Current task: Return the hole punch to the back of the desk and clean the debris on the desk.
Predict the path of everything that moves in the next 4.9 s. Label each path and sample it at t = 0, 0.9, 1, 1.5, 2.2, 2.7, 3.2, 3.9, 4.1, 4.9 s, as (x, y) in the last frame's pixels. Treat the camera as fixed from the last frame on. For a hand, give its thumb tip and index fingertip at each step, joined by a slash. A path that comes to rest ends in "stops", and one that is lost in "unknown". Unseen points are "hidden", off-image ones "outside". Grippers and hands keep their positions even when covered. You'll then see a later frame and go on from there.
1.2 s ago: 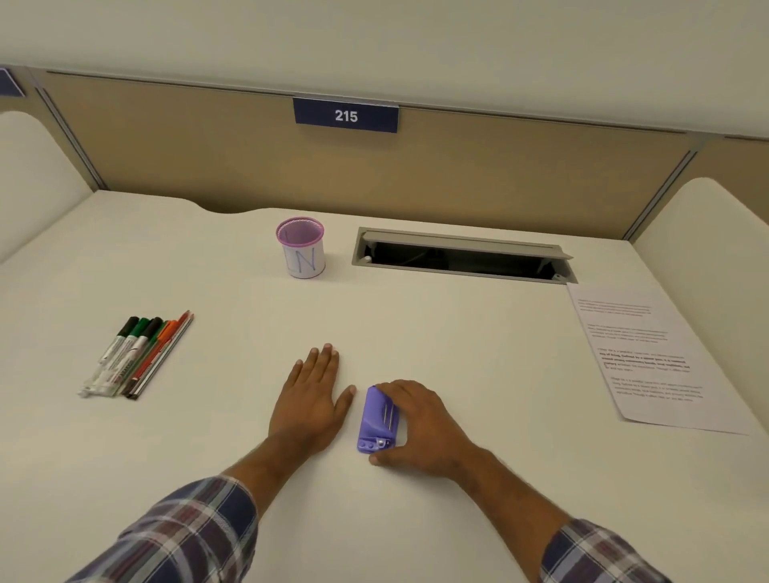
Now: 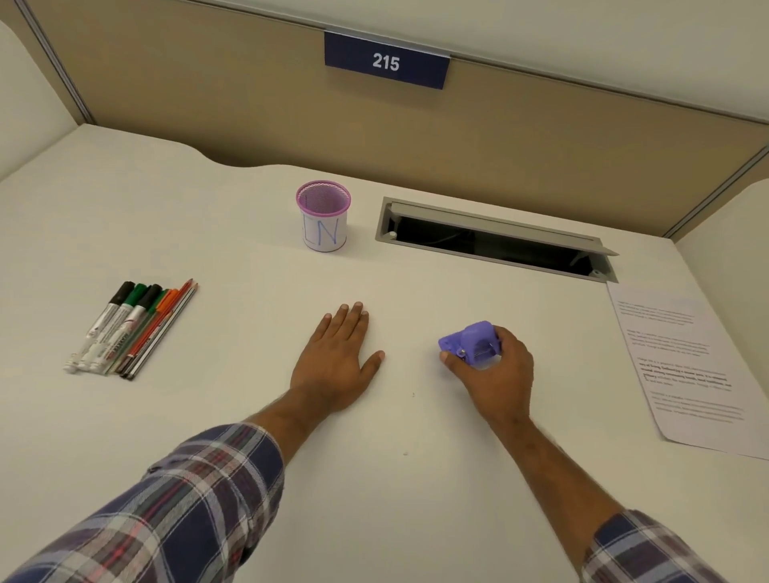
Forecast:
purple hole punch: (471, 345) (445, 251) stops
right hand: (447, 354)/(473, 339) (423, 254)/(469, 255) (422, 254)/(469, 256) (430, 335)/(435, 324) (417, 389)/(413, 392) (425, 338)/(417, 342) (353, 178)/(343, 187) (355, 205)/(351, 195) (388, 277)/(384, 271) (405, 457)/(402, 443)

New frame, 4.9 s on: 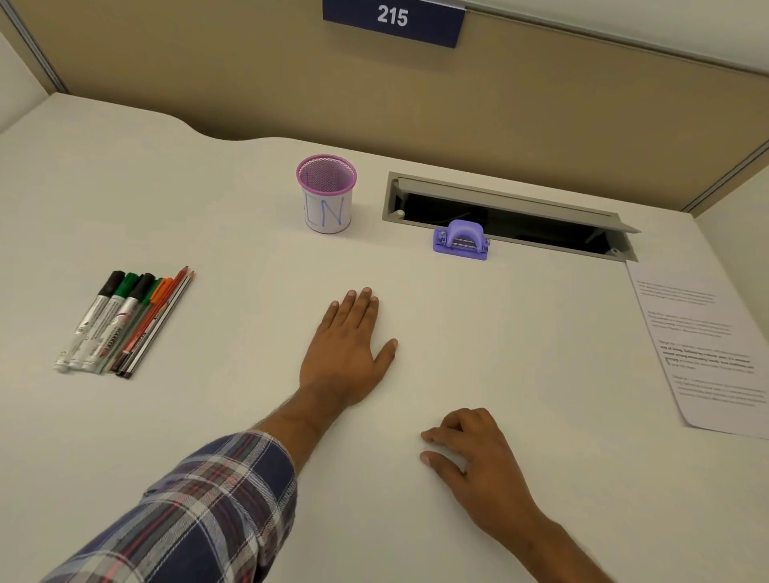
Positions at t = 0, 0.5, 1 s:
right hand: (425, 452)/(420, 438) (430, 431)/(428, 438) (435, 308)/(429, 312)

